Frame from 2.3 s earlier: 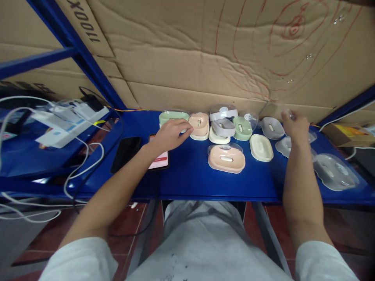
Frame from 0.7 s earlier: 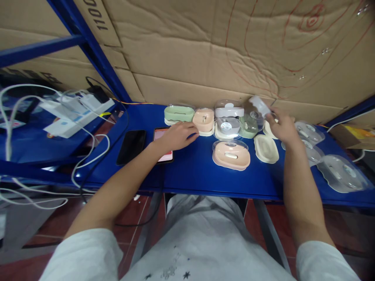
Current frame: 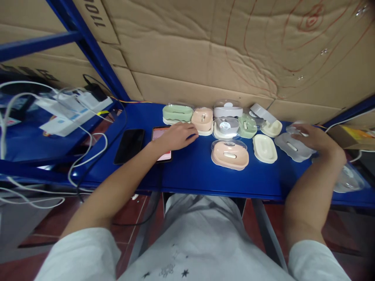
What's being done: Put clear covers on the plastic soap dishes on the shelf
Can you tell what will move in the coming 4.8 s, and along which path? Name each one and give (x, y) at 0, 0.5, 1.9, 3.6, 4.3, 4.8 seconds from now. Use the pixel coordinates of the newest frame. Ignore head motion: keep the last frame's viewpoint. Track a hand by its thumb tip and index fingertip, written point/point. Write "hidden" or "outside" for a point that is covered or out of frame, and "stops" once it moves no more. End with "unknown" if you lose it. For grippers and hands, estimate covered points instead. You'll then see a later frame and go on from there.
gray soap dish: (293, 146) (289, 145) (220, 123) stops
gray soap dish: (348, 179) (348, 179) (348, 179) (331, 167) (245, 109) (238, 109)
left hand: (196, 136)/(196, 137) (197, 137)/(197, 138) (200, 140)/(205, 135) (199, 140)/(200, 140) (200, 138)/(205, 132) (199, 139)/(201, 139)
right hand: (292, 134)/(292, 126) (284, 148)/(283, 143) (245, 136)/(245, 126) (322, 172)/(347, 157) (252, 107)/(256, 97) (241, 112)/(239, 112)

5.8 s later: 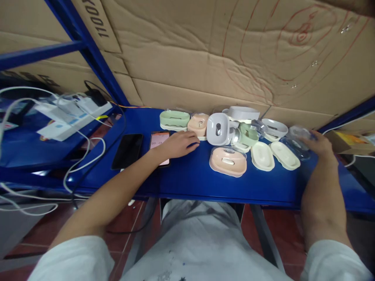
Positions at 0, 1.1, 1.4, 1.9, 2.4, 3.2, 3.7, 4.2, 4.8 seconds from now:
gray soap dish: hidden (297, 136) (297, 130) (294, 131) (268, 105) (240, 106) stops
left hand: (198, 145)/(198, 145) (197, 145)/(197, 145) (197, 145)/(197, 145) (197, 145)/(197, 146) (197, 144)/(197, 144) (197, 143)/(202, 136) (195, 155)/(197, 153) (227, 178)/(230, 170) (224, 190)/(230, 179)

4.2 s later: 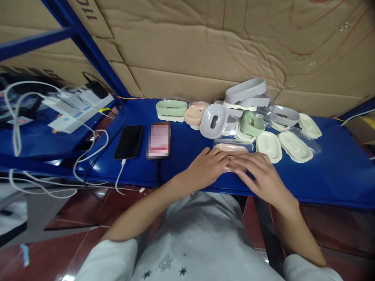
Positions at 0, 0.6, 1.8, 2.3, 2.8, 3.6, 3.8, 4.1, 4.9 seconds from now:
peach soap dish: (230, 155) (229, 156) (206, 168) (203, 170) (199, 171) (325, 164) (333, 167) (344, 171) (339, 175)
gray soap dish: (214, 121) (214, 121) (214, 121) (214, 121) (214, 121) (214, 121) (207, 124) (209, 128) (209, 159)
cream soap dish base: (269, 147) (269, 147) (269, 147) (269, 147) (269, 147) (269, 147) (269, 147) (269, 147) (238, 168)
clear plastic cover: (236, 144) (236, 144) (236, 144) (231, 148) (205, 169) (329, 161) (338, 165) (350, 169) (350, 172)
left hand: (227, 170)/(231, 161) (224, 182)/(230, 171) (204, 186)/(206, 177) (204, 186)/(207, 180) (204, 187)/(204, 165) (209, 177)/(211, 153) (214, 155)/(220, 135) (207, 147)/(214, 138) (205, 177)/(207, 171)
right hand: (237, 170)/(232, 161) (236, 169)/(231, 159) (218, 188)/(207, 180) (241, 164)/(240, 149) (225, 190)/(215, 176) (311, 179)/(349, 168) unknown

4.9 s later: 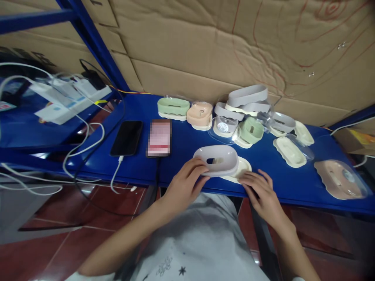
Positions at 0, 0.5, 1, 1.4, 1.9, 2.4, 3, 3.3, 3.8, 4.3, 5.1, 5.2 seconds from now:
gray soap dish: (216, 160) (229, 161) (221, 167) (213, 165) (215, 167) (271, 162) (326, 180) (330, 174) (333, 175) stops
green soap dish: (251, 130) (251, 130) (251, 130) (251, 130) (251, 130) (251, 130) (251, 130) (251, 130) (251, 130) (251, 130) (223, 168) (224, 169)
cream soap dish base: (239, 170) (231, 176) (224, 180) (219, 179) hidden hidden hidden hidden hidden hidden hidden hidden
cream soap dish base: (289, 152) (289, 152) (289, 152) (289, 152) (289, 152) (289, 152) (289, 152) (289, 152) (274, 154) (220, 163) (226, 186) (225, 187)
clear plastic cover: (223, 129) (223, 129) (223, 129) (225, 128) (215, 164) (273, 158) (329, 178) (334, 172) (337, 172) stops
left hand: (207, 177)/(210, 172) (223, 174)/(226, 172) (214, 180)/(218, 176) (209, 177)/(211, 162) (209, 179)/(212, 157) (210, 179)/(213, 159) (210, 178)/(214, 169) (210, 178)/(215, 170) (211, 180)/(216, 172) (215, 185)/(221, 173) (212, 182)/(220, 171) (212, 183)/(219, 176)
right hand: (246, 188)/(239, 184) (240, 180)/(238, 166) (242, 163)/(235, 153) (229, 146)/(228, 129) (227, 182)/(218, 165) (268, 179)/(280, 162) (317, 189)/(343, 176) (323, 178)/(344, 165) (270, 166)/(269, 157) (242, 155)/(238, 146) (236, 190)/(228, 177) (231, 193)/(226, 179)

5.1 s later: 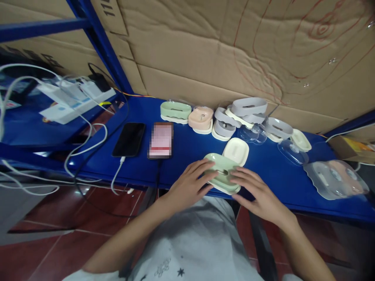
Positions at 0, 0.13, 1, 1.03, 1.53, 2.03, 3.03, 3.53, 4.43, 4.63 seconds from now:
green soap dish: (223, 171) (223, 172) (220, 175) (220, 174) (221, 174) (222, 177) (259, 169) (289, 171) (351, 176) (351, 176)
cream soap dish base: (236, 151) (236, 151) (236, 151) (236, 151) (236, 151) (236, 151) (236, 151) (236, 151) (220, 157) (216, 159)
clear plastic cover: (293, 152) (293, 152) (291, 149) (290, 149) (269, 159) (222, 173) (262, 166) (292, 168) (353, 173) (353, 173)
left hand: (212, 184)/(219, 174) (212, 185)/(219, 178) (214, 189)/(217, 184) (214, 188)/(216, 184) (211, 188)/(218, 169) (214, 192)/(216, 160) (215, 190)/(216, 163) (212, 186)/(218, 172) (214, 187)/(220, 169) (216, 188)/(217, 172)
right hand: (235, 193)/(228, 180) (230, 196)/(225, 182) (275, 161)/(283, 148) (276, 159)/(286, 147) (270, 172)/(276, 158) (229, 193)/(227, 172) (261, 185)/(276, 167) unknown

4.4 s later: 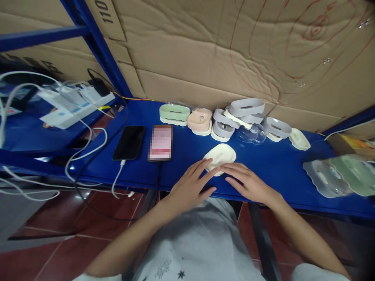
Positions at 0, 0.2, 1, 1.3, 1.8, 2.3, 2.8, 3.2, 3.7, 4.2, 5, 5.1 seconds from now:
gray soap dish: (223, 130) (223, 130) (225, 147) (222, 167) (216, 168) (217, 169) (219, 174) (219, 175) (218, 177) (237, 170) (294, 158) (294, 158)
cream soap dish base: (220, 158) (216, 160) (218, 170) (220, 181) (214, 181) (219, 182) hidden hidden hidden hidden hidden hidden
clear plastic cover: (251, 134) (251, 134) (251, 134) (251, 134) (251, 134) (249, 135) (245, 157) (235, 161) (218, 174) (238, 168) (295, 155) (295, 155)
clear plastic cover: hidden hidden hidden hidden hidden hidden (251, 154) (252, 154) (252, 154) (252, 154) (234, 160) (230, 164)
left hand: (214, 188)/(220, 170) (216, 189)/(217, 173) (206, 179)/(210, 167) (207, 180)/(215, 165) (210, 183)/(215, 173) (211, 183)/(215, 173) (211, 187)/(217, 179) (212, 190)/(213, 159) (213, 191)/(216, 164) (213, 191)/(216, 162) (213, 186)/(219, 168) (214, 187)/(219, 166)
right hand: (229, 176)/(219, 166) (243, 150)/(235, 145) (245, 161)/(238, 154) (235, 181)/(229, 170) (224, 186)/(214, 175) (247, 139)/(247, 131) (253, 176)/(254, 162) (247, 178)/(242, 161) (229, 196)/(226, 178) (246, 187)/(250, 170) (245, 172)/(240, 156) (238, 173)/(233, 155)

